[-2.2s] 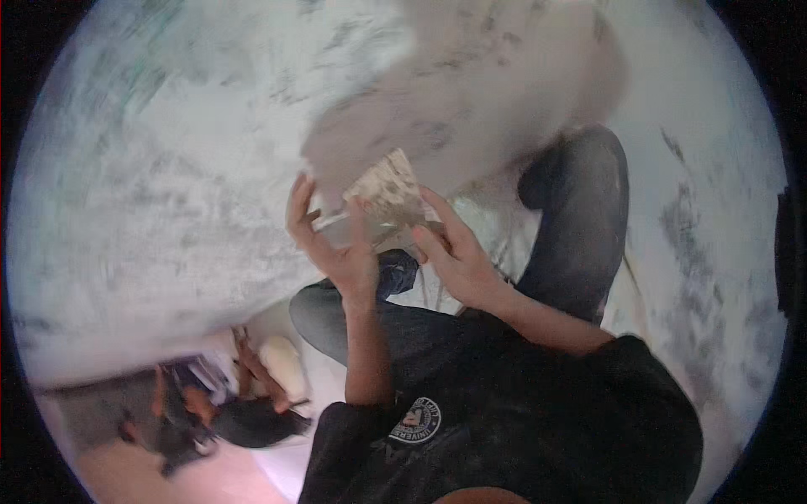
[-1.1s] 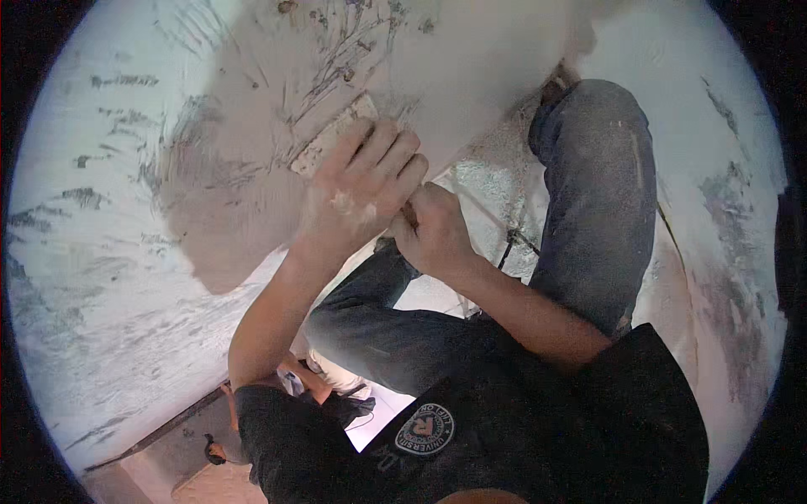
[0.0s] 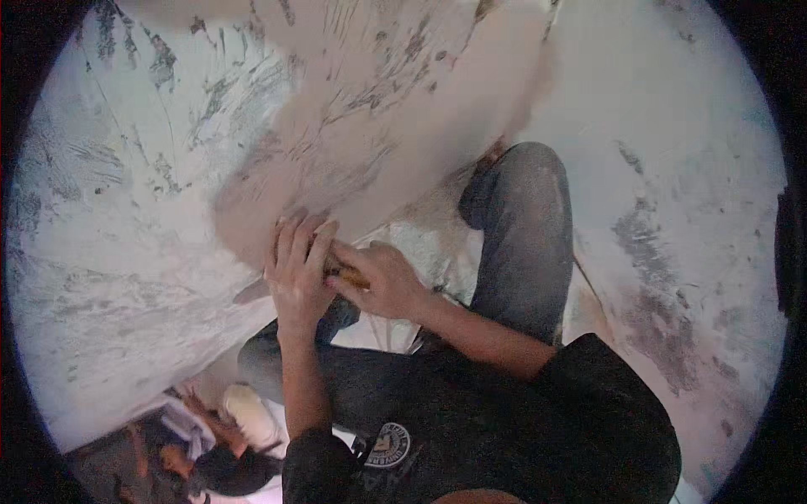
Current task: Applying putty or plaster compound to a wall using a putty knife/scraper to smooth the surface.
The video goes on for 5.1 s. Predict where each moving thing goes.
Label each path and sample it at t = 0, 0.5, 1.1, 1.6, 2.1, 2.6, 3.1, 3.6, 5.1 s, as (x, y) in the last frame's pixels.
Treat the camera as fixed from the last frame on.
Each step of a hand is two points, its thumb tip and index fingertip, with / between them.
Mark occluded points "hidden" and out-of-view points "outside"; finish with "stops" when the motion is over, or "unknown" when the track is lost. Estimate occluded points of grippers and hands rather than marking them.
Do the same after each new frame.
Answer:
putty knife with orange wooden handle: (338, 268) (361, 254) (346, 275) (323, 250) (328, 253) (329, 260) (369, 261) (399, 211) (389, 205)
left hand: (336, 257)/(335, 223) (297, 267)/(275, 244) (284, 256)/(305, 228) (261, 238)/(282, 208) (262, 239)/(282, 211) (266, 242)/(288, 214) (298, 240)/(329, 215) (389, 205)/(382, 201) (386, 197)/(388, 206)
right hand: (338, 279)/(333, 241) (372, 278)/(372, 228) (366, 302)/(363, 256) (567, 178)/(572, 181) (573, 153)/(578, 124) (579, 117)/(574, 120) (428, 238)/(425, 221) (414, 242)/(401, 211) (390, 212)/(395, 197)

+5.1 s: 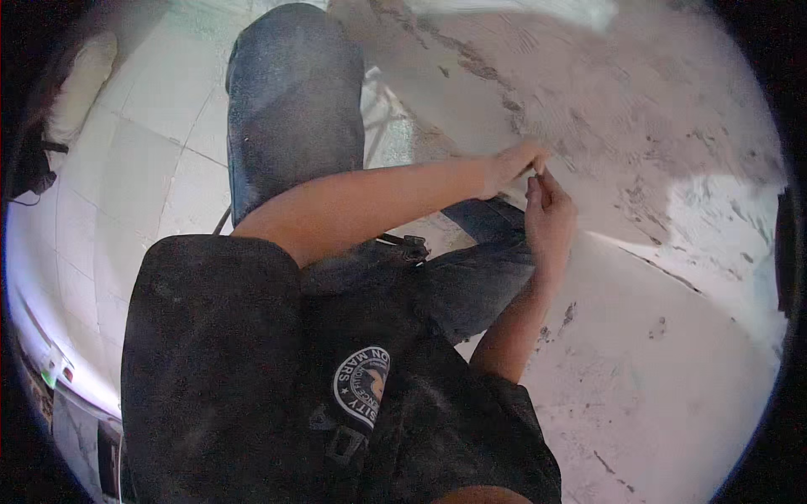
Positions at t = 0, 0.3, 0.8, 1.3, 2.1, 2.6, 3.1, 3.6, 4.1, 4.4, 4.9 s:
left hand: (543, 169)/(536, 172) (558, 184)/(547, 190) (543, 172)/(536, 179) (555, 204)/(545, 204) (514, 130)/(466, 108) (512, 122)/(481, 116) (509, 119)/(474, 111) (511, 113)/(479, 110) (504, 104)/(488, 109) (519, 106)/(493, 105) (511, 103)/(487, 106)
right hand: (537, 179)/(536, 172) (540, 185)/(541, 195) (525, 171)/(529, 172) (536, 199)/(535, 199) (489, 146)/(500, 145) (485, 146)/(493, 148) (481, 149)/(490, 145) (480, 142)/(487, 142) (471, 135)/(481, 132) (486, 141)/(493, 138) (472, 125)/(480, 123)

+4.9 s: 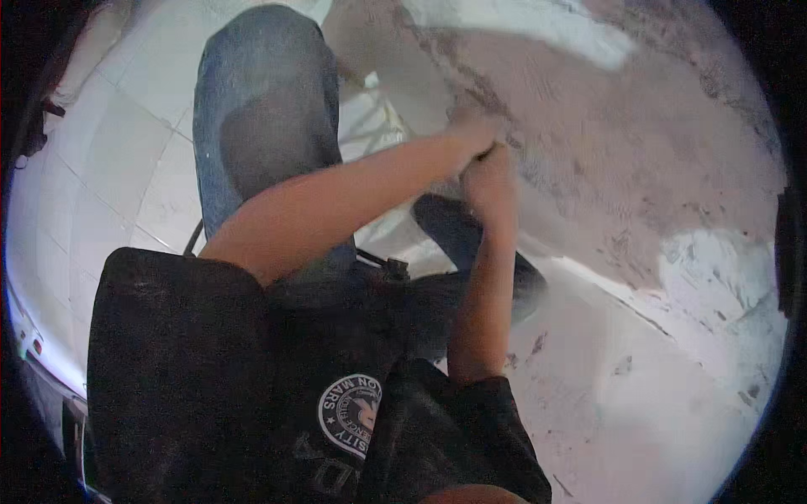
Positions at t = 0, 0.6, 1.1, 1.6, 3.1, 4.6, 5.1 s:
left hand: (508, 137)/(483, 134) (507, 135)/(501, 140) (507, 127)/(494, 133) (503, 143)/(499, 147) (499, 145)/(474, 130) (496, 151)/(462, 128) (490, 144)/(453, 125)
right hand: (467, 154)/(475, 152) (482, 172)/(487, 170) (475, 159)/(481, 162) (477, 158)/(480, 161) (464, 168)/(468, 171) (464, 179)/(465, 185) (448, 175)/(458, 173)

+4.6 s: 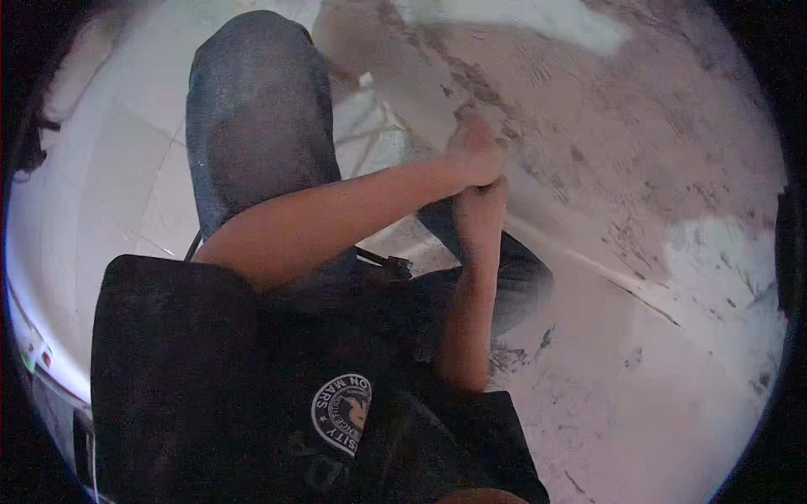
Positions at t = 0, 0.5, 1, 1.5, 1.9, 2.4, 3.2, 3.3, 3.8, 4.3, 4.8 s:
left hand: (502, 142)/(467, 121) (496, 135)/(458, 117) (504, 127)/(453, 107) (516, 123)/(487, 111) (526, 135)/(482, 103) (501, 113)/(475, 101) (491, 113)/(487, 115) (484, 104)/(477, 105) (488, 102)/(485, 108) (473, 109)/(469, 121) (465, 145)/(453, 145)
right hand: (472, 170)/(473, 177) (455, 166)/(465, 165) (458, 155)/(464, 163) (465, 150)/(471, 156) (469, 151)/(471, 153) (464, 146)/(468, 149) (465, 138)/(465, 133) (467, 132)/(468, 127) (473, 134)/(474, 129) (461, 116)/(465, 116) (463, 186)/(464, 168)

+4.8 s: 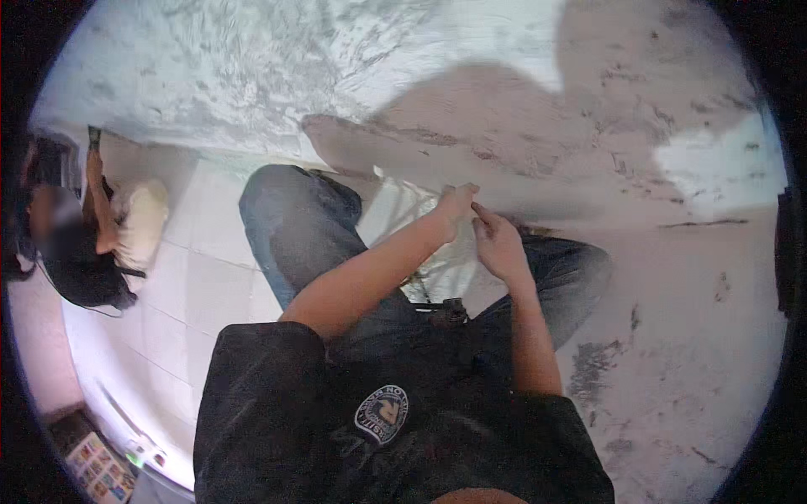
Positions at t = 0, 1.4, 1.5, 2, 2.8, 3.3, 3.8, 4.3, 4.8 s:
putty knife with orange wooden handle: (477, 209) (467, 206) (472, 208) (462, 201) (448, 200) (464, 191) (432, 188) (446, 201) (497, 211)
left hand: (473, 188)/(468, 192) (445, 178)/(449, 178) (458, 190)/(463, 190) (456, 165)/(472, 185) (411, 163)/(457, 178) (432, 161)/(460, 179) (415, 161)/(436, 177) (443, 170)/(441, 180) (499, 200)/(471, 171)
right hand: (480, 222)/(478, 208) (471, 222)/(478, 198) (474, 221)/(479, 200) (464, 223)/(472, 197) (451, 227)/(461, 190) (461, 226)/(465, 199) (440, 225)/(452, 197) (451, 223)/(456, 200) (485, 229)/(486, 208)

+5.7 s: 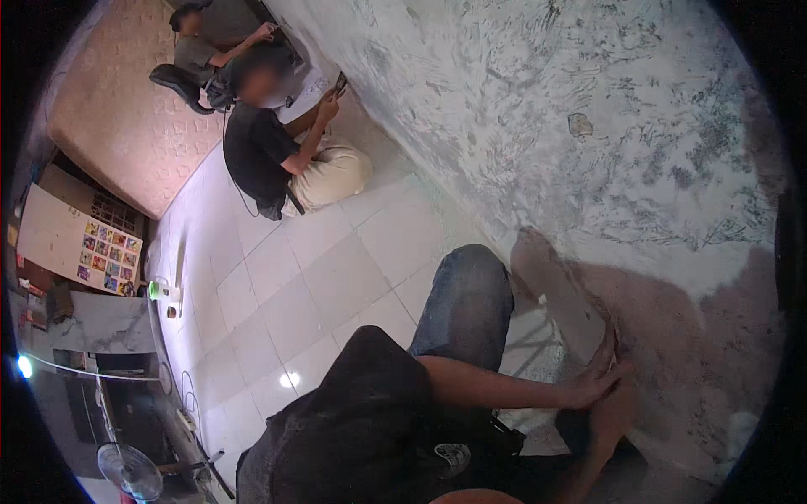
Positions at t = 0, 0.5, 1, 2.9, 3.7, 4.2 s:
putty knife with orange wooden handle: (617, 353) (612, 350) (615, 341) (623, 364) (588, 360) (579, 385)
left hand: (626, 366)/(611, 323) (624, 364)/(605, 328) (628, 372)/(608, 330) (619, 400)/(612, 347) (594, 362)/(593, 337) (607, 360)/(595, 354)
right hand: (610, 377)/(620, 370) (601, 382)/(613, 361) (605, 386)/(615, 375) (589, 396)/(610, 387) (578, 378)/(588, 366) (554, 420)/(579, 390)

